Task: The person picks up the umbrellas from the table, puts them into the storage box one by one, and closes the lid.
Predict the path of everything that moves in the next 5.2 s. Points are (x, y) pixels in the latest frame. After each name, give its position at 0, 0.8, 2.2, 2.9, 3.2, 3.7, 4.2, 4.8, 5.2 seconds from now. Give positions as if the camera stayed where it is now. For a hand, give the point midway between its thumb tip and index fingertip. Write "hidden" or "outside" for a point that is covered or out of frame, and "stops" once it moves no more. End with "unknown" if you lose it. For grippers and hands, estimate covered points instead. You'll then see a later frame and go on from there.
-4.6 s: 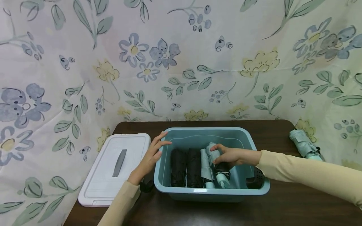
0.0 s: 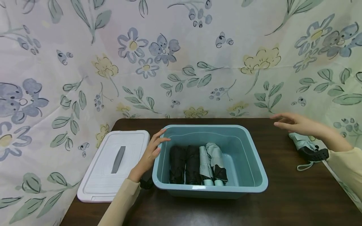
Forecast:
light teal folded umbrella with wrist strap: (304, 144) (304, 144) (302, 146) (299, 146) (299, 146) (292, 141) (284, 139) (270, 141) (257, 144)
right hand: (275, 121) (289, 133) (295, 138) (293, 137) (292, 135) (285, 128) (276, 124) (267, 124) (256, 125)

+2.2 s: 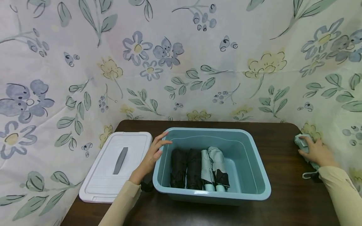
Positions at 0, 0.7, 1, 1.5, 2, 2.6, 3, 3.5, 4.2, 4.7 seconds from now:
light teal folded umbrella with wrist strap: (308, 153) (305, 153) (304, 153) (297, 147) (289, 145) (277, 146) (265, 147) (244, 156) (236, 161) (234, 162)
right hand: (301, 144) (299, 143) (298, 140) (290, 133) (281, 129) (271, 129) (260, 130) (239, 138) (229, 143) (224, 146)

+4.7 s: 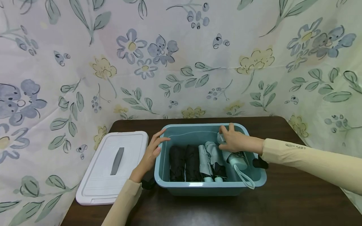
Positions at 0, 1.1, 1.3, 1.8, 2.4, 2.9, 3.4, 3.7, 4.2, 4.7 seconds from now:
light teal folded umbrella with wrist strap: (232, 153) (233, 165) (233, 165) (233, 166) (231, 167) stops
left hand: (165, 143) (164, 143) (164, 143) (164, 143) (164, 143) (165, 142) (163, 143) (159, 144) (148, 147) (132, 151)
right hand: (220, 140) (219, 152) (220, 152) (220, 153) (222, 155) (220, 158) (219, 158) (222, 153) (233, 143) (242, 139)

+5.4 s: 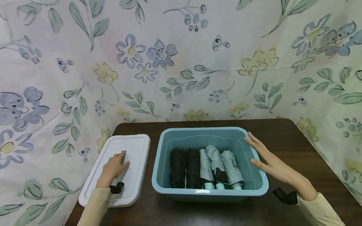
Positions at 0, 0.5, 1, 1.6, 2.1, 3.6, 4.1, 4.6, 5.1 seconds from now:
white box lid with gray handle: (117, 168) (117, 168) (117, 165) (123, 160) (127, 156) (175, 157) (189, 157) (199, 157) (204, 158)
left hand: (125, 158) (120, 158) (120, 155) (122, 149) (128, 148) (181, 154) (195, 155) (206, 155) (212, 156)

